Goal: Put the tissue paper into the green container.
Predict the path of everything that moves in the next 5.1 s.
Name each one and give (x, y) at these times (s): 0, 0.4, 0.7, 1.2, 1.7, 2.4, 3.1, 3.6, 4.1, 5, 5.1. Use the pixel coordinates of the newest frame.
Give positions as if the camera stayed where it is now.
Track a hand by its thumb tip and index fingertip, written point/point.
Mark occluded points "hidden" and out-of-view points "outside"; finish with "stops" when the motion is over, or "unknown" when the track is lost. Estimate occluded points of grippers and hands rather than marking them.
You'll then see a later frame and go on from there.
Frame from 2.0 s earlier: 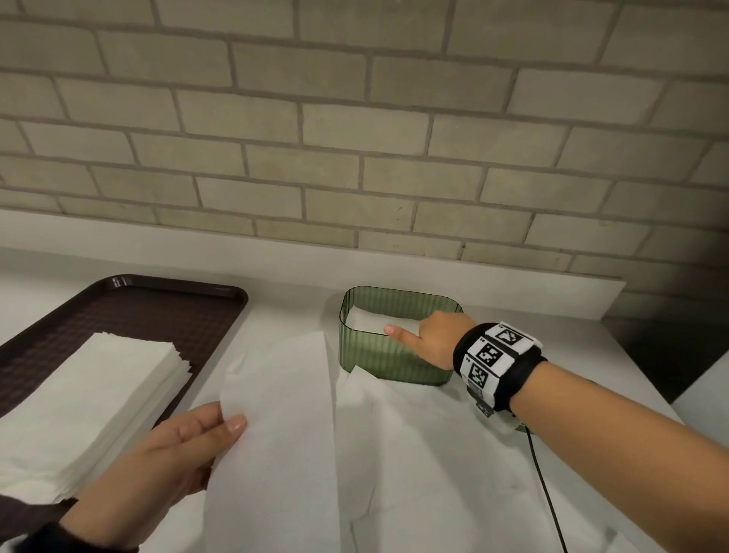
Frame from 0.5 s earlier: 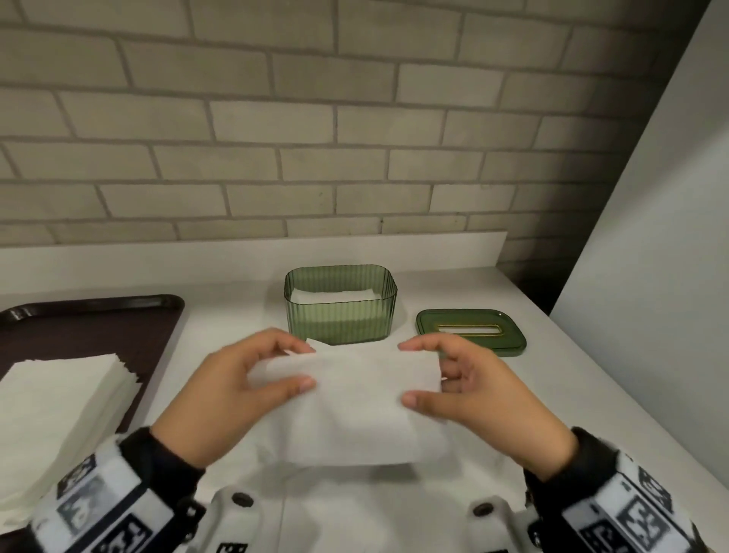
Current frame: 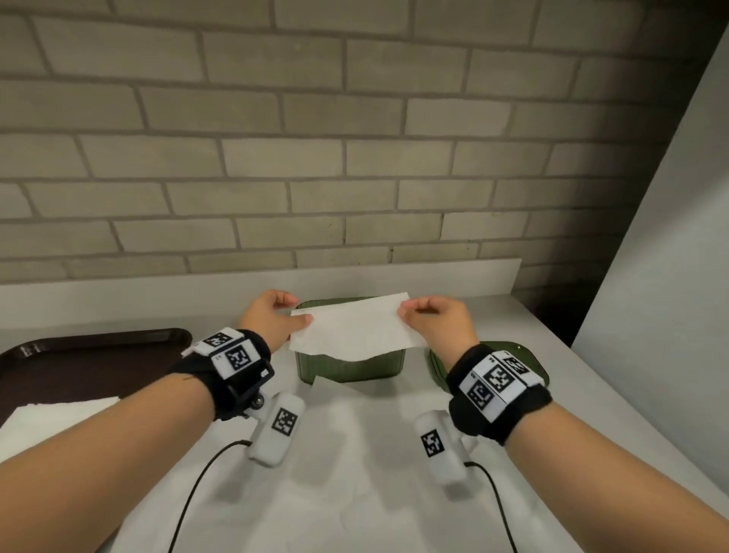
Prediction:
white tissue sheet: hidden hidden hidden hidden hidden hidden outside outside outside (375, 485) (367, 444)
left hand: (309, 313)/(298, 303) (310, 295)/(322, 291) (314, 310)/(329, 302) (335, 342)/(332, 318) (316, 342)/(327, 335) (313, 413)/(314, 405) outside outside outside (289, 416)/(307, 415) (288, 381)/(303, 379)
right hand: (398, 312)/(400, 308) (391, 312)/(394, 309) (393, 319)/(402, 315) (376, 330)/(371, 313) (382, 344)/(384, 335) (475, 470)/(460, 428) outside/(482, 522) outside/(485, 532) outside/(484, 491) (415, 467)/(403, 452) (410, 424)/(401, 417)

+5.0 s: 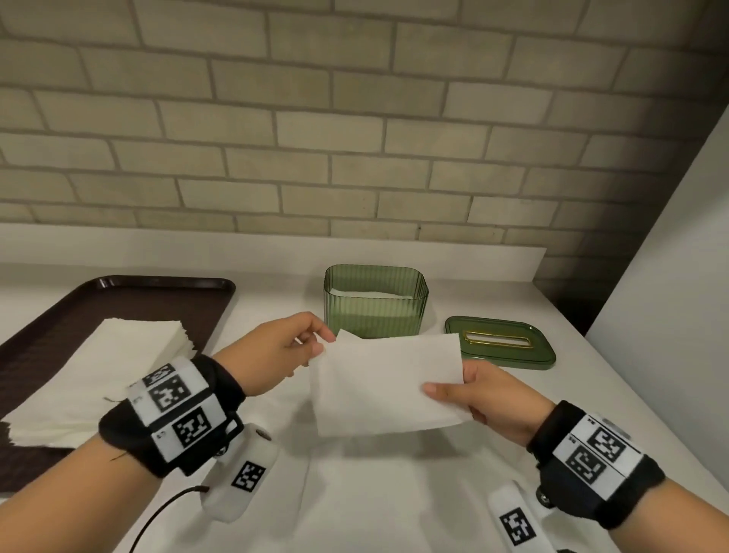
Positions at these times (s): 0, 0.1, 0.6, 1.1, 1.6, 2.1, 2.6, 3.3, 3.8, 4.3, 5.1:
white tissue sheet: (387, 384) (384, 357) (376, 259) (380, 273) (385, 277) (370, 279) stops
white tissue sheet: hidden hidden hidden hidden hidden hidden hidden (466, 481) (477, 488) (413, 398) (382, 334)
left hand: (321, 341)/(335, 341) (321, 316)/(334, 315) (346, 269)/(334, 247) (353, 278)/(351, 268) (346, 287)/(335, 280) (349, 290)/(342, 283) (370, 284)/(361, 287) (407, 450)/(399, 438) (420, 455)/(412, 455) (399, 391)/(394, 388) (344, 318)/(345, 315)
right hand: (420, 391)/(412, 386) (420, 362)/(413, 358) (406, 277)/(410, 269) (401, 285)/(409, 264) (412, 279)/(408, 276) (398, 282)/(394, 285) (433, 429)/(408, 392) (445, 444)/(457, 408) (455, 437)/(455, 426) (437, 382)/(436, 369) (430, 329)/(438, 315)

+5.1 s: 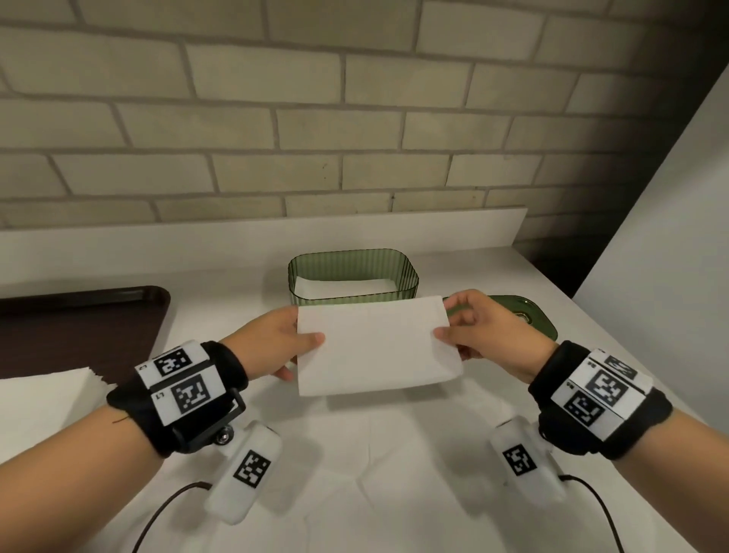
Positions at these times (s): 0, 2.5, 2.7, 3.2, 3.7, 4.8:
white tissue sheet: (376, 345) (365, 286) (383, 284) (383, 284) (383, 284) hidden
white tissue sheet: hidden (588, 481) (588, 481) (588, 481) (586, 403) (345, 276)
left hand: (324, 331)/(324, 325) (326, 306)/(309, 304) (384, 281)/(354, 296) (424, 263)/(397, 274) (361, 457)/(358, 455) (391, 473)/(375, 456)
right hand: (434, 331)/(440, 310) (588, 470)/(552, 400) (590, 477)/(556, 408) (590, 464)/(592, 410) (621, 356)/(621, 360) (390, 274)/(387, 260)

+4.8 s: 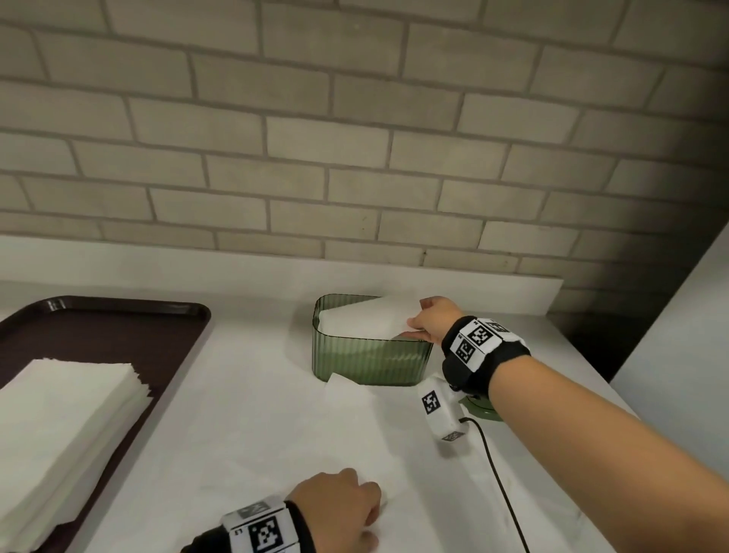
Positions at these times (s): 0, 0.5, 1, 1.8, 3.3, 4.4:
white tissue sheet: (367, 319) (366, 326) (343, 328) (356, 331) hidden hidden
white tissue sheet: (404, 519) (404, 519) (387, 465) (308, 481) (370, 325) (373, 329)
left hand: (377, 529)/(365, 507) (375, 499)/(358, 487) (353, 446)/(350, 461) (278, 418)/(276, 441) (326, 374)/(314, 351) (372, 496)/(359, 473)
right hand: (409, 324)/(409, 310) (410, 324)/(404, 313) (369, 340)/(368, 325) (365, 329)/(348, 357) (402, 317)/(400, 296) (431, 362)/(425, 360)

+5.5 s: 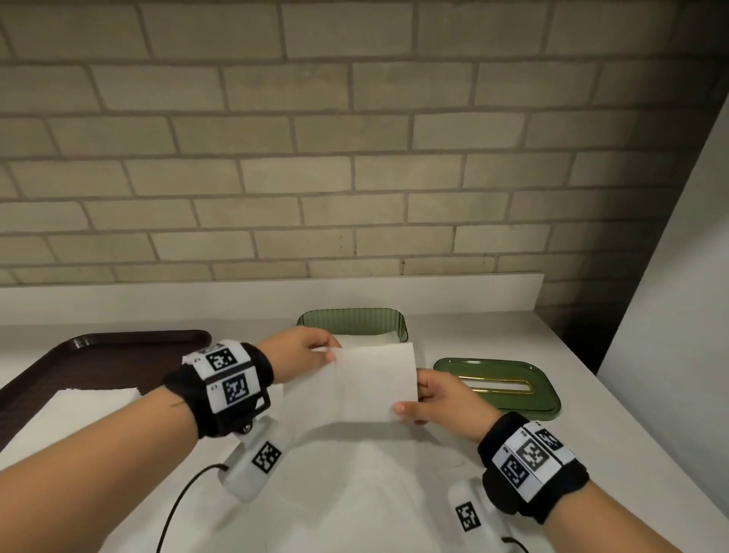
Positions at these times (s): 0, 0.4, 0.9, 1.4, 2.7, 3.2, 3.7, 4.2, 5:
white tissue sheet: (353, 388) (352, 318) (348, 336) (355, 343) (346, 355) stops
white tissue sheet: hidden hidden hidden hidden outside outside outside outside (276, 463)
left hand: (332, 352)/(339, 357) (316, 319)/(306, 298) (320, 328)/(317, 307) (346, 334)/(345, 334) (237, 426)/(236, 416) outside/(181, 547) outside outside outside/(172, 453)
right hand: (395, 410)/(389, 392) (389, 344)/(399, 327) (384, 334)/(387, 315) (360, 361)/(355, 342) (464, 420)/(458, 396) outside/(467, 525) outside outside (301, 435)/(298, 421)

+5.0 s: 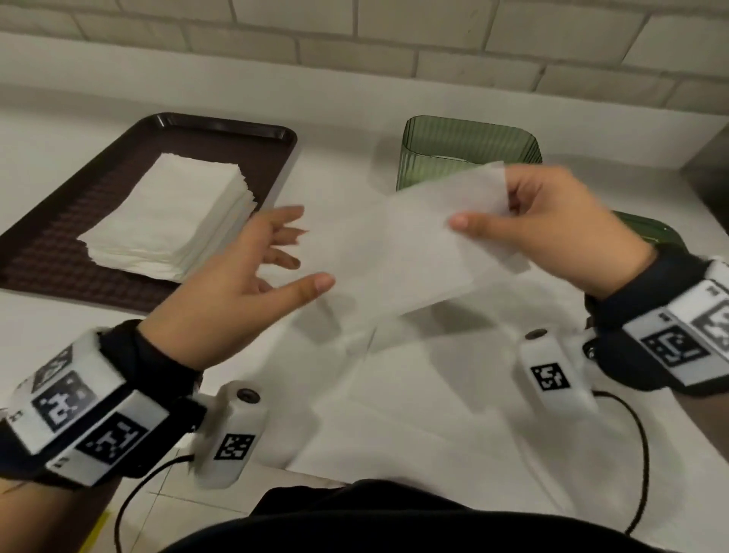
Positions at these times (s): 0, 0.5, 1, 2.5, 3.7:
white tissue sheet: (410, 245) (506, 119) (469, 136) (467, 130) hidden
white tissue sheet: hidden (377, 341) (377, 341) (377, 341) (447, 139)
left hand: (331, 285)/(318, 206) (406, 367)/(397, 300) (414, 339)/(415, 319) (384, 256)/(387, 233) (435, 132)/(424, 122)
right hand: (452, 218)/(447, 204) (563, 87)/(569, 52) (520, 125)/(523, 108) (504, 136)/(500, 132) (474, 137)/(466, 118)

